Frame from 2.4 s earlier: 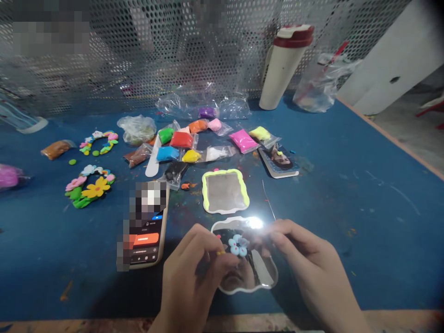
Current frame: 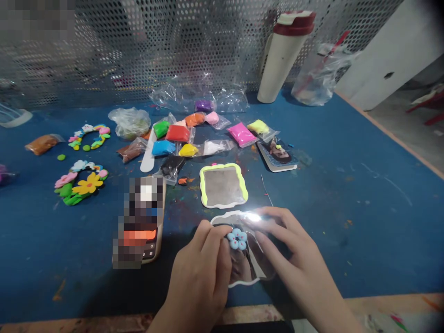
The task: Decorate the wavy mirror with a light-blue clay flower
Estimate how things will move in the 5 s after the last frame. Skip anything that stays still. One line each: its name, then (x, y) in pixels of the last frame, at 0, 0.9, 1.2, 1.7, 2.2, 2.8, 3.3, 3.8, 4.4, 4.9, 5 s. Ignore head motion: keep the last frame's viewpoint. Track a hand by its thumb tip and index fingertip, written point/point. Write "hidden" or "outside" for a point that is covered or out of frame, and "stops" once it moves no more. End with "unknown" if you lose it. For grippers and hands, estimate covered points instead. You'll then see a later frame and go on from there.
tiny yellow clay piece: hidden (248, 237) (248, 236) (246, 238) (243, 239) (240, 241) (244, 241) (248, 242) (256, 229) (262, 221) (259, 221)
left hand: (221, 245)/(233, 236) (237, 244)/(248, 231) (238, 243)/(250, 230) (238, 242)/(249, 231) (238, 245)/(250, 238) (238, 242)/(243, 248) (240, 242)/(247, 254) (245, 241)/(252, 267) (232, 253)/(231, 223) (243, 246)/(237, 226) (244, 251)/(238, 226)
right hand: (258, 231)/(244, 224) (255, 246)/(243, 239) (252, 245)/(241, 238) (253, 245)/(241, 237) (250, 241)/(237, 236) (258, 244)/(245, 230) (261, 248)/(247, 239) (244, 242)/(239, 237) (265, 224)/(258, 229) (266, 212)/(249, 222) (267, 210)/(250, 220)

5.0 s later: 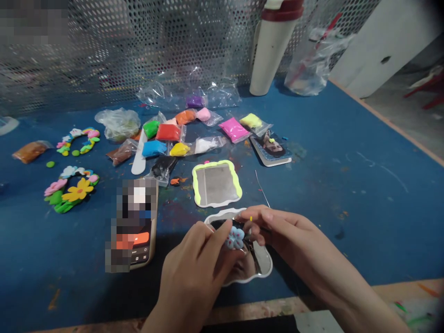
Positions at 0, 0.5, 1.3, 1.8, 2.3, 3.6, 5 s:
light-blue clay flower: (235, 238) (239, 238) (234, 240) (238, 239) (239, 238) (226, 240) (226, 241)
tiny yellow clay piece: (250, 219) (242, 222) (240, 224) (240, 227) hidden hidden hidden
thin metal wire: (263, 191) (263, 191) (263, 191) (263, 191) (263, 191) (258, 188) (336, 171)
left hand: (237, 250)/(231, 226) (238, 248)/(233, 225) (230, 249)/(225, 222) (222, 243)/(227, 223) (224, 244)/(229, 223) (226, 245)/(222, 227) (224, 247)/(222, 223)
right hand: (258, 208)/(241, 219) (237, 233)/(230, 220) (239, 245)/(227, 220) (243, 239)/(227, 219) (244, 237)/(227, 222) (282, 206)/(270, 218) (301, 185)/(308, 184)

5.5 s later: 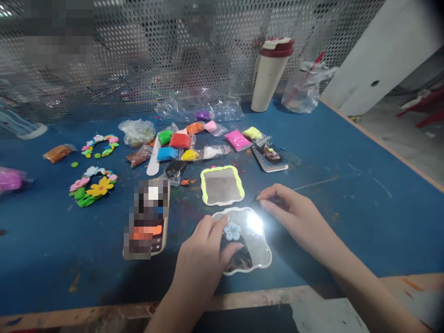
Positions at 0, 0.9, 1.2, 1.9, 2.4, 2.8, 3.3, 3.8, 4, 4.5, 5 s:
thin metal wire: (298, 188) (302, 221) (319, 239) (302, 268) (306, 281) (317, 256) (302, 226) (313, 234) stops
right hand: (262, 201)/(260, 204) (249, 220)/(238, 222) (249, 225)/(240, 227) (248, 233)/(236, 231) (243, 236)/(232, 234) (246, 231)/(237, 227) (252, 222)/(242, 221) (248, 227)/(237, 227) stops

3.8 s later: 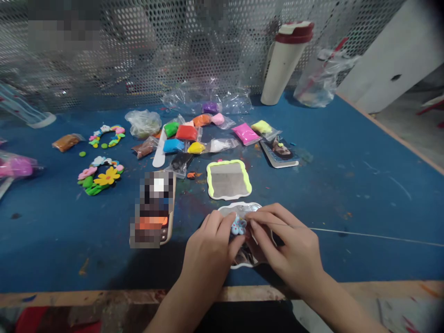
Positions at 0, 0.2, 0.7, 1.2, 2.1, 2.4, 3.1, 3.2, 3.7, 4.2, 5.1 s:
tiny yellow clay piece: hidden hidden hidden hidden (215, 221) (215, 219) (225, 216) (233, 218) (242, 223) (251, 221) (251, 219)
thin metal wire: (330, 231) (329, 232) (330, 232) (329, 230) (283, 189) (277, 188) (277, 183) stops
left hand: (234, 234)/(235, 216) (233, 235)/(235, 216) (234, 233)/(235, 216) (234, 232)/(236, 217) (231, 234)/(236, 213) (233, 232)/(236, 217) (227, 215)/(233, 217) (238, 218)/(240, 223) (244, 216)/(249, 239) (253, 219)/(258, 239) (251, 218)/(255, 233)
right hand: (256, 222)/(244, 221) (255, 223)/(244, 221) (256, 222)/(245, 221) (255, 224)/(245, 222) (291, 213)/(285, 206) (289, 212)/(281, 197) (288, 213)/(279, 199) (276, 222)/(266, 213) (251, 224)/(241, 223) (259, 223)/(248, 218) (254, 231)/(248, 217)

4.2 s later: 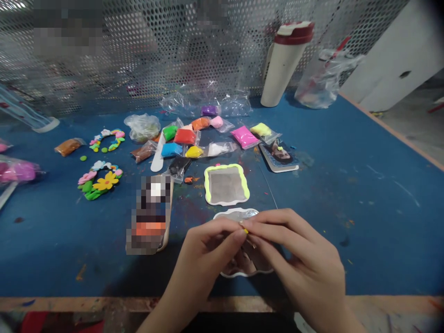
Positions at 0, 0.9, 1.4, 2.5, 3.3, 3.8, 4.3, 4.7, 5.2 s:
tiny yellow clay piece: (246, 231) (245, 229) (249, 235) (266, 214) (288, 217) (276, 220) (277, 219) (272, 215) (255, 217)
left hand: (247, 229)/(252, 251) (246, 229)/(249, 244) (250, 236)/(253, 248) (224, 219)/(223, 224) (221, 220)/(237, 223) (229, 244)/(236, 219) (230, 238)/(236, 227) (236, 235)/(234, 222) (241, 243)/(229, 227)
right hand: (254, 233)/(242, 229) (248, 242)/(241, 229) (250, 232)/(247, 240) (268, 210)/(249, 217) (296, 209)/(272, 217) (287, 213)/(260, 219) (287, 210)/(261, 218) (280, 208)/(258, 211) (259, 225)/(246, 214)

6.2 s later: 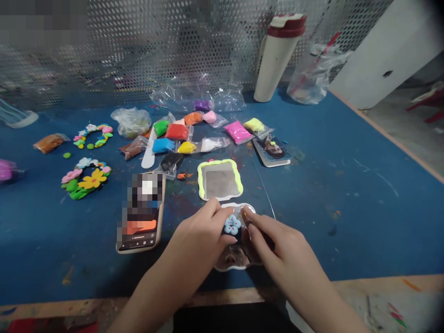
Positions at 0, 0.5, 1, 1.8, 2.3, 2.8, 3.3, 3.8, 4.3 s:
tiny yellow clay piece: (243, 213) (245, 213) (242, 214) (236, 224) hidden hidden hidden hidden hidden
thin metal wire: (266, 192) (266, 192) (266, 192) (266, 192) (266, 192) (266, 192) (262, 186) (260, 180) (254, 176)
left hand: (230, 236)/(237, 214) (234, 236)/(235, 222) (235, 242)/(237, 217) (233, 244)/(234, 218) (236, 243)/(234, 218) (234, 242)/(234, 219) (236, 242)/(234, 219) (234, 241)/(232, 220) (233, 239)/(232, 221)
right hand: (249, 224)/(237, 211) (252, 226)/(238, 211) (251, 223)/(236, 219) (249, 229)/(237, 217) (248, 227)/(236, 216) (246, 229)/(235, 217) (270, 189)/(271, 193) (267, 195)/(272, 190) (260, 193)/(266, 188)

